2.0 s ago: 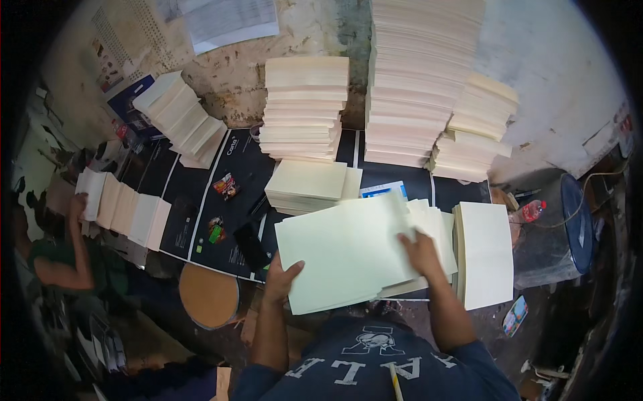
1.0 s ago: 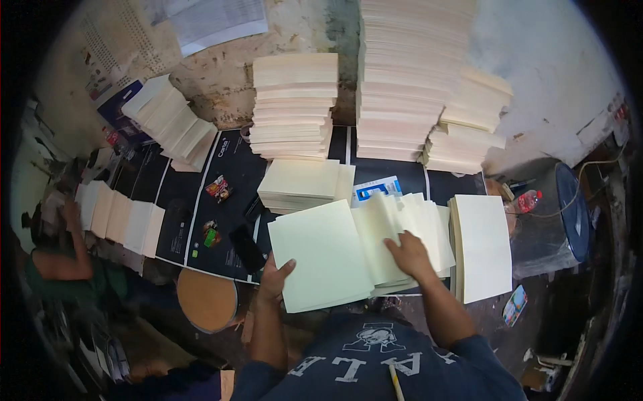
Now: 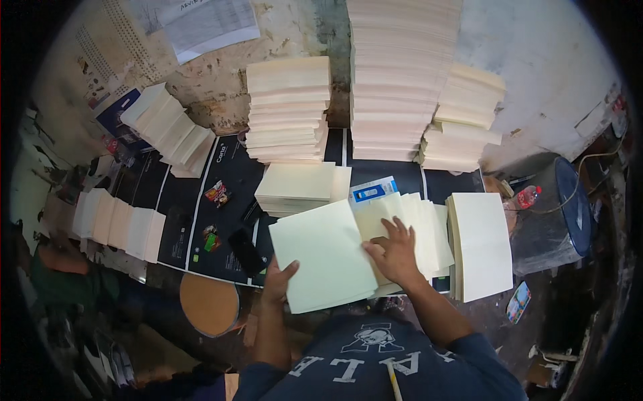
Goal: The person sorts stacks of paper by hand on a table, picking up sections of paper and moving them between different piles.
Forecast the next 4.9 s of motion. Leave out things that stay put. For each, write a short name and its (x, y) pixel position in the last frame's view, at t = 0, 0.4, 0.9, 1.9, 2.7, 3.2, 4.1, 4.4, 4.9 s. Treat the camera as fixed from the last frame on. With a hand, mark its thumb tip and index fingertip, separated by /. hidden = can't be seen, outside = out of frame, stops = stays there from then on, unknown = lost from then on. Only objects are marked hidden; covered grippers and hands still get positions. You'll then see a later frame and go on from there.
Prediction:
bundle of pale folded paper sheets: (321, 256) (321, 257) (326, 255) (311, 260) (316, 259) (299, 267) (302, 266) (321, 259) (326, 257)
left hand: (299, 263)/(293, 244) (297, 263)/(294, 246) (301, 263)/(295, 243) (289, 267)/(285, 248) (293, 264)/(292, 247) (277, 271)/(272, 252) (279, 269)/(275, 251) (297, 262)/(295, 245) (301, 263)/(300, 248)
right hand: (365, 248)/(376, 243) (366, 248)/(382, 247) (359, 246)/(369, 237) (400, 232)/(410, 226) (379, 244)/(394, 242) (403, 230)/(415, 226) (401, 231)/(409, 232) (368, 245)/(371, 235) (362, 250)/(374, 245)

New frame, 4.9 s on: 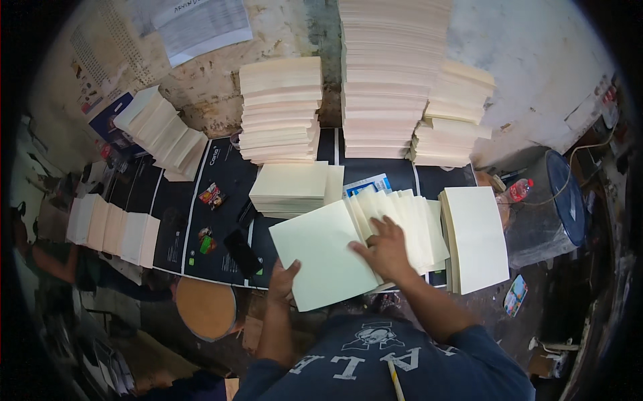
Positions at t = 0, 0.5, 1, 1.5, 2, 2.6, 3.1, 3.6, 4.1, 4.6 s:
bundle of pale folded paper sheets: (323, 255) (297, 264) (305, 260) (295, 263) (301, 261) (303, 260) (302, 264) (308, 261) (294, 266) (306, 259)
folded cream paper section: hidden hidden hidden hidden hidden hidden (376, 230) (350, 241) (377, 226) (412, 206)
left hand: (298, 261)/(297, 246) (271, 269)/(263, 251) (276, 268)/(271, 245) (272, 273)/(266, 250) (276, 268)/(273, 248) (279, 266)/(273, 250) (282, 267)/(278, 252) (293, 261)/(288, 245) (270, 268)/(266, 254) (281, 266)/(278, 249)
right hand: (358, 247)/(370, 242) (385, 234)/(390, 211) (384, 231)/(394, 211) (396, 228)/(399, 226) (398, 228)/(406, 229) (392, 231)/(397, 218) (389, 232)/(397, 228) (372, 227)/(377, 228) (397, 214)/(405, 219) (439, 200)/(444, 199)

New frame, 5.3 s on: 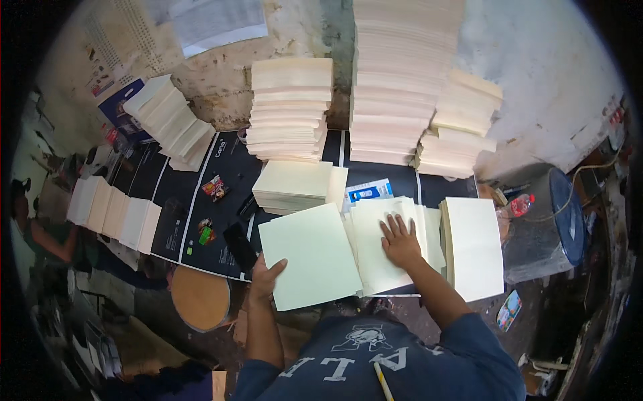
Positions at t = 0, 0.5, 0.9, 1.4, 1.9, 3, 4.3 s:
bundle of pale folded paper sheets: (309, 256) (296, 261) (317, 253) (301, 260) (294, 262) (318, 256) (303, 248)
left hand: (286, 260)/(283, 243) (275, 265)/(269, 249) (295, 257)/(291, 243) (277, 263)/(275, 248) (272, 264)/(272, 250) (287, 260)/(290, 244) (275, 254)/(276, 235)
right hand: (383, 241)/(384, 222) (393, 228)/(402, 218) (348, 241)/(361, 240) (374, 235)/(382, 221) (370, 236)/(376, 228) (474, 363)/(471, 293) (379, 241)/(383, 220)

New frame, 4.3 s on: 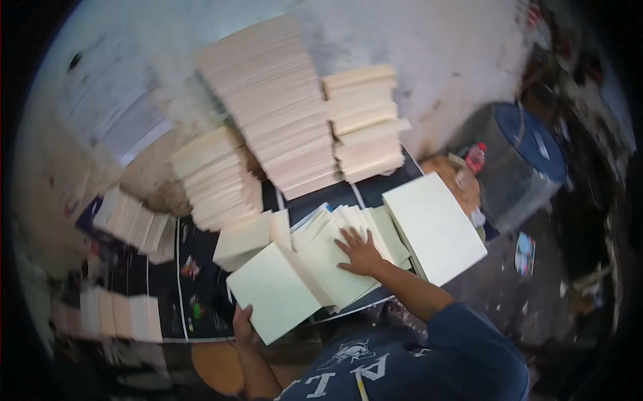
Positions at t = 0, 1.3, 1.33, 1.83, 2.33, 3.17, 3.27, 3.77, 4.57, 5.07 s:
left hand: (251, 305)/(248, 288) (262, 306)/(260, 293) (261, 307)/(259, 294) (260, 311)/(255, 297) (262, 309)/(258, 295) (256, 314)/(251, 300) (255, 316)/(249, 302) (265, 313)/(263, 300) stops
right hand: (340, 260)/(338, 240) (305, 275)/(322, 270) (309, 270)/(326, 266) (328, 261)/(339, 256) (323, 259)/(335, 257) (332, 255)/(340, 245) (322, 260)/(325, 246) (321, 268)/(331, 251) (338, 247)/(344, 232) (340, 245)/(340, 234)

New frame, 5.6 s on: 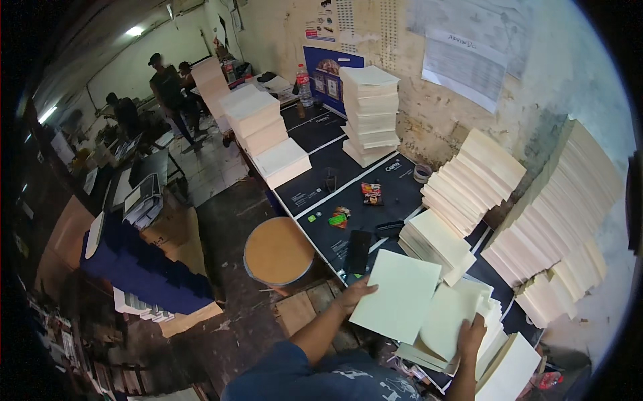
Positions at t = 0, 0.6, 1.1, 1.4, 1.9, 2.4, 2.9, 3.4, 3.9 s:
bundle of pale folded paper sheets: (396, 296) (401, 302) (430, 321) (431, 319) (436, 321) (435, 323) (438, 320) (407, 304) (397, 295)
left hand: (384, 289)/(392, 278) (378, 296)/(383, 286) (416, 306)/(422, 295) (419, 304)/(424, 295) (428, 306)/(435, 304) (423, 310)/(430, 307) (427, 309)/(430, 305) (391, 296)/(396, 277) (385, 286)/(392, 268)
right hand: (464, 321)/(471, 311) (455, 327)/(471, 313) (453, 323)/(446, 328) (450, 322)/(444, 328) (451, 323)/(447, 330) (454, 323)/(448, 329) (454, 323)/(449, 324) (449, 326)/(450, 320) (457, 328)/(456, 325)

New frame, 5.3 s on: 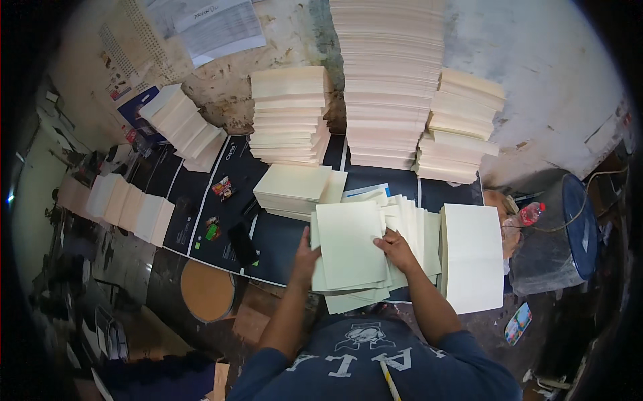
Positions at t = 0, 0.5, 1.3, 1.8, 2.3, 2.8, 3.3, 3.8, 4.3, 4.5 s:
bundle of pale folded paper sheets: (350, 246) (351, 246) (332, 249) (347, 245) (334, 242) (347, 245) (360, 248) (321, 255) (308, 251) (353, 248)
left hand: (321, 243)/(320, 232) (335, 248)/(335, 250) (296, 250)/(304, 244) (336, 244)/(321, 221) (319, 245)/(300, 218) (320, 236)/(309, 217) (338, 236)/(348, 236) (293, 249)/(301, 243) (289, 247)/(283, 224) (341, 239)/(324, 214)
right hand: (376, 241)/(376, 245) (374, 242)/(374, 239) (375, 241)/(375, 241) (375, 244)/(374, 246) (378, 243)/(373, 234) (376, 241)/(375, 229) (375, 243)/(372, 233) (377, 243)/(374, 236) (377, 239)/(374, 232) (375, 244)/(373, 242)

